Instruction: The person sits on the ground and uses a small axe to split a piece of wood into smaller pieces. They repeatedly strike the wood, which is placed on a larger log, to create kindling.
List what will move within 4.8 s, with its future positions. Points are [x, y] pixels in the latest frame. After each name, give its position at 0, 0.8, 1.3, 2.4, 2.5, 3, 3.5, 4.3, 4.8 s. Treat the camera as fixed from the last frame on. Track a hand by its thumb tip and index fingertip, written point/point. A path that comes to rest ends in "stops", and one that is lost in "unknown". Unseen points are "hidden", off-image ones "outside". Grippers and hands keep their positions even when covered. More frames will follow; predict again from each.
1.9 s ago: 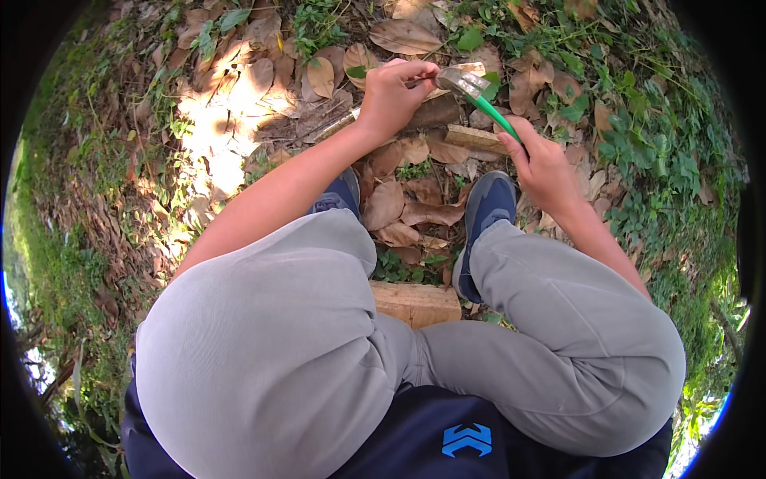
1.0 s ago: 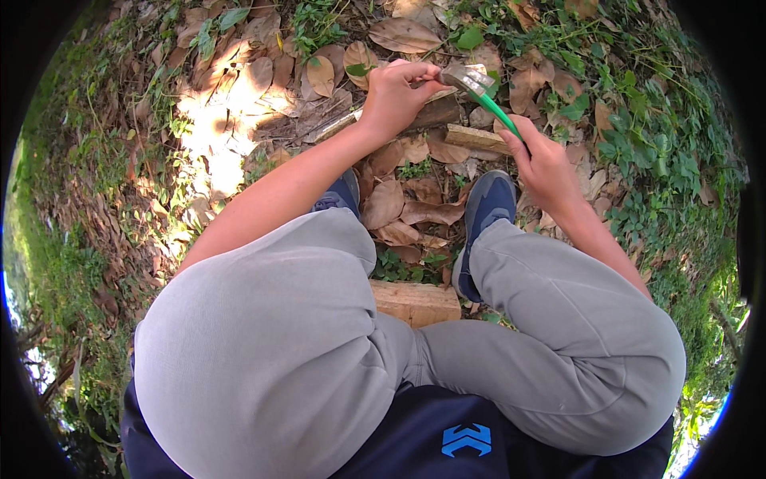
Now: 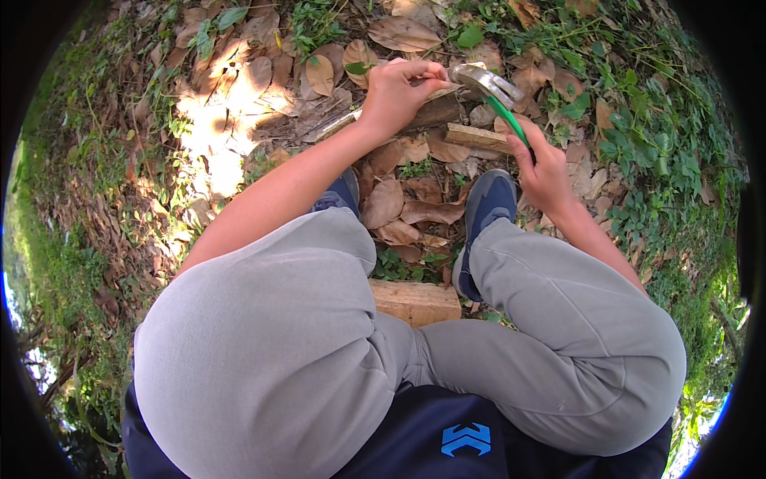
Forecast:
pale split wooden stick: [419, 92] [415, 90] [414, 90] [409, 93] [410, 93] [407, 93] [400, 89] [399, 100] [400, 83]
left hand: [441, 84]/[440, 67] [437, 82]/[435, 64] [437, 80]/[436, 67] [406, 111]/[411, 77] [407, 108]/[414, 74] [412, 109]/[411, 74] [404, 102]/[400, 74] [411, 115]/[405, 86] [409, 93]/[400, 67]

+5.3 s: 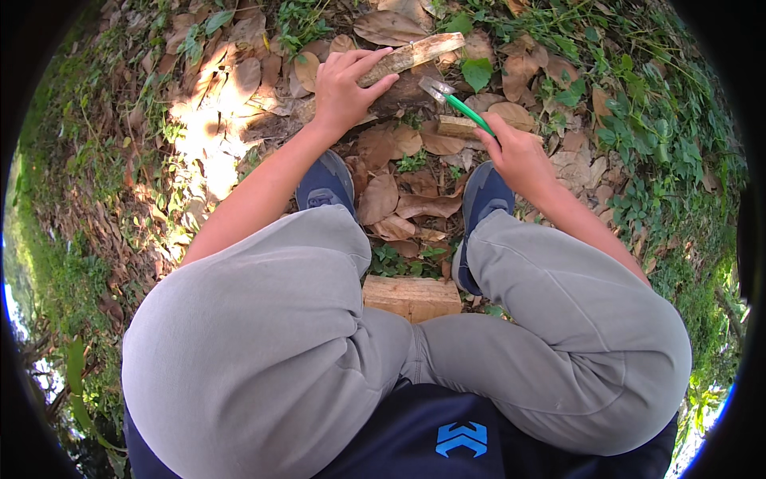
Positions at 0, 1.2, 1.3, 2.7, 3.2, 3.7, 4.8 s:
claw hammer with green handle: [468, 111] [471, 62] [470, 61] [456, 52] [460, 54] [469, 59] [475, 61]
pale split wooden stick: [391, 63] [388, 72] stops
right hand: [481, 133]/[486, 124] [481, 90]/[484, 73] [479, 89]/[481, 73] [482, 77]/[480, 67] [488, 75]/[485, 63] [484, 86]/[478, 75] [486, 91]/[482, 87]

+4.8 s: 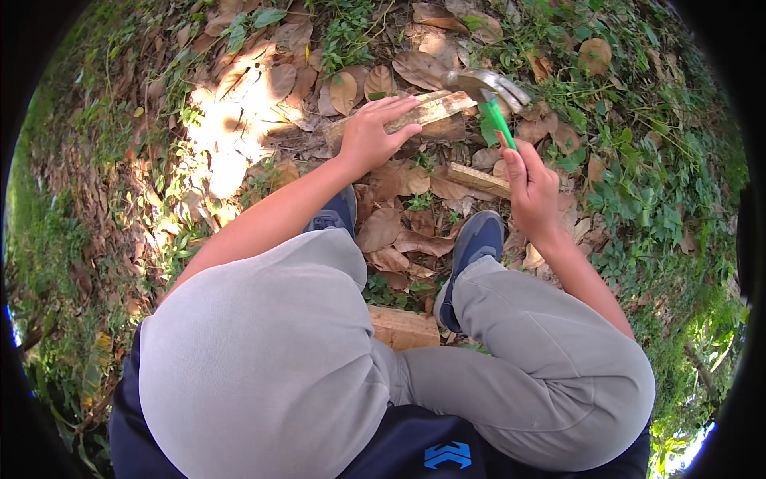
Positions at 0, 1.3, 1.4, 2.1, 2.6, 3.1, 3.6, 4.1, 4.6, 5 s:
claw hammer with green handle: [499, 121] [490, 129] [497, 122] [500, 117] [484, 126] [495, 120] [481, 124] [494, 123] [482, 128] [485, 130]

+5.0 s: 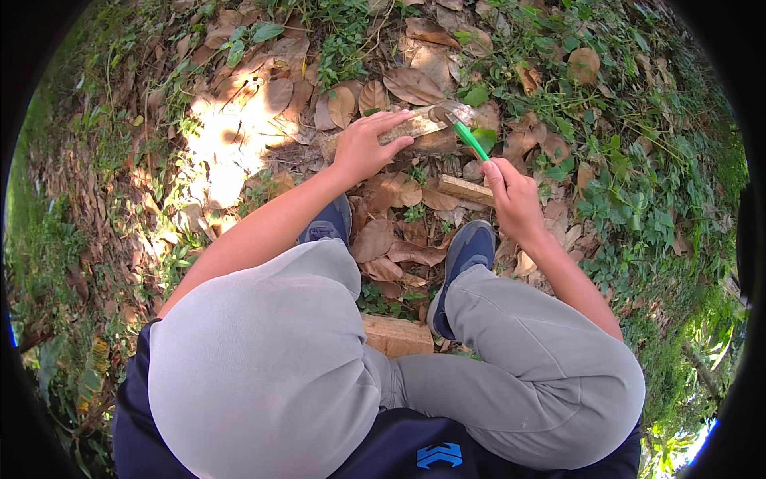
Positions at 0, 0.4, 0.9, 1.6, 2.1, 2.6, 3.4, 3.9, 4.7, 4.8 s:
claw hammer with green handle: [472, 141] [599, 71] [598, 210] [490, 136] [480, 140] [474, 142] [478, 144] [485, 142] [472, 141] [464, 141]
pale split wooden stick: [403, 128] [409, 131] [409, 131] [409, 131] [412, 122] [421, 123] stops
left hand: [411, 140]/[410, 114] [360, 140]/[372, 92] [125, 218]/[120, 218] [378, 124]/[385, 103] [397, 142]/[394, 108] [397, 137]/[392, 118] [405, 141]/[403, 123] [410, 140]/[406, 122] [397, 137]/[394, 118] [396, 137]/[394, 117]
right hand: [488, 165]/[486, 166] [632, 143]/[626, 107] [634, 247]/[639, 222] [526, 167]/[535, 157] [498, 175]/[501, 168] [492, 169]/[494, 154] [499, 167]/[500, 153] [507, 170]/[508, 152] [489, 168]/[490, 152] [486, 168]/[488, 153]

